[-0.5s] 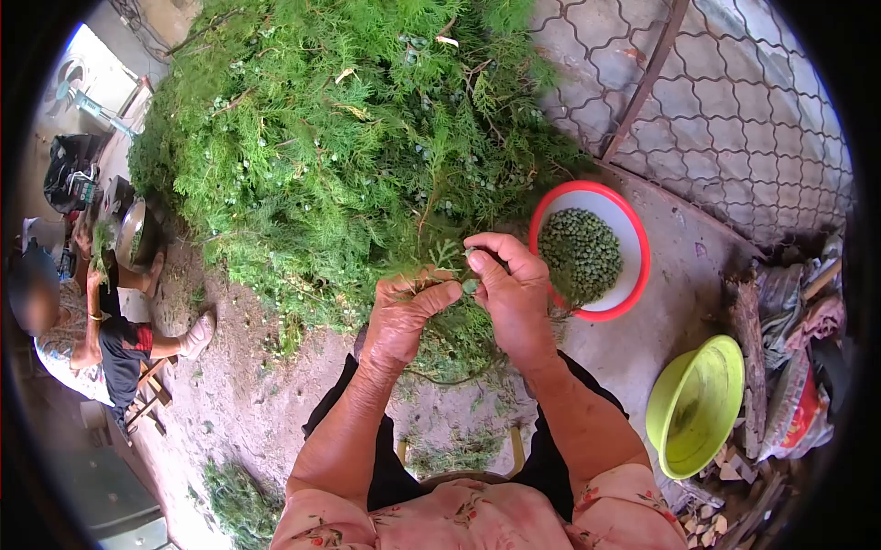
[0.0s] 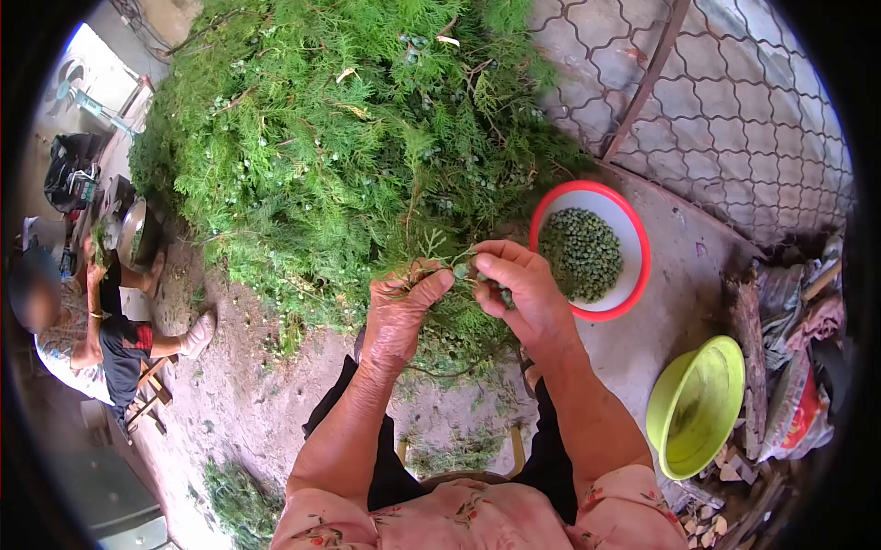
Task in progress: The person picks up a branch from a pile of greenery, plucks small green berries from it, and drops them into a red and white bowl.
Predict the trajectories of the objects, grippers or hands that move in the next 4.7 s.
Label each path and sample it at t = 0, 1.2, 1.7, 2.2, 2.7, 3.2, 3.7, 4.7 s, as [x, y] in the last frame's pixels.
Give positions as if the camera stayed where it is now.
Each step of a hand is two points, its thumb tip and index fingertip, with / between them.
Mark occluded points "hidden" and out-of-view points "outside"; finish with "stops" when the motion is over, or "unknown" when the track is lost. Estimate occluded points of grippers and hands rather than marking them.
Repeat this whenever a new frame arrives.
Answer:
forked cypress branch: [447, 360] [451, 378] [443, 364] [429, 369] [427, 364] [432, 368] [440, 373] [446, 383]
left hand: [449, 279]/[444, 268] [341, 270]/[347, 301] [344, 245]/[354, 277] [354, 239]/[358, 268] [430, 281]/[426, 264] [437, 288]/[428, 272] [426, 271]/[417, 260] [444, 288]/[438, 276]
right hand: [488, 252]/[477, 252] [642, 241]/[644, 235] [450, 297]/[451, 275] [438, 273]/[434, 256] [446, 270]/[443, 268] [442, 274]/[442, 269] [467, 263]/[456, 244] [464, 278]/[456, 272]

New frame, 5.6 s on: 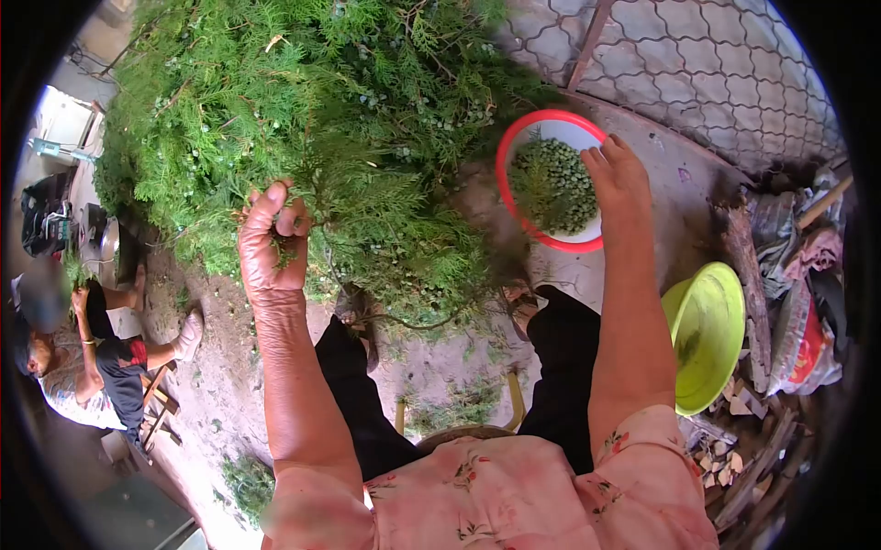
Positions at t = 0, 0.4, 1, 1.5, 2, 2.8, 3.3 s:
forked cypress branch: [410, 313] [394, 292] [378, 295] [359, 266] [409, 259] [456, 427] [385, 424]
left hand: [273, 186]/[273, 185] [239, 187]/[247, 182] [186, 219]/[196, 215] [177, 259]/[186, 257] [249, 261]/[265, 254] [168, 404]/[129, 329] [410, 445]/[399, 396]
right hand: [603, 143]/[604, 135] [481, 224]/[471, 232] [435, 271]/[438, 266] [412, 250]/[411, 247] [448, 246]/[447, 238] [622, 298]/[574, 280] [643, 389]/[532, 349]

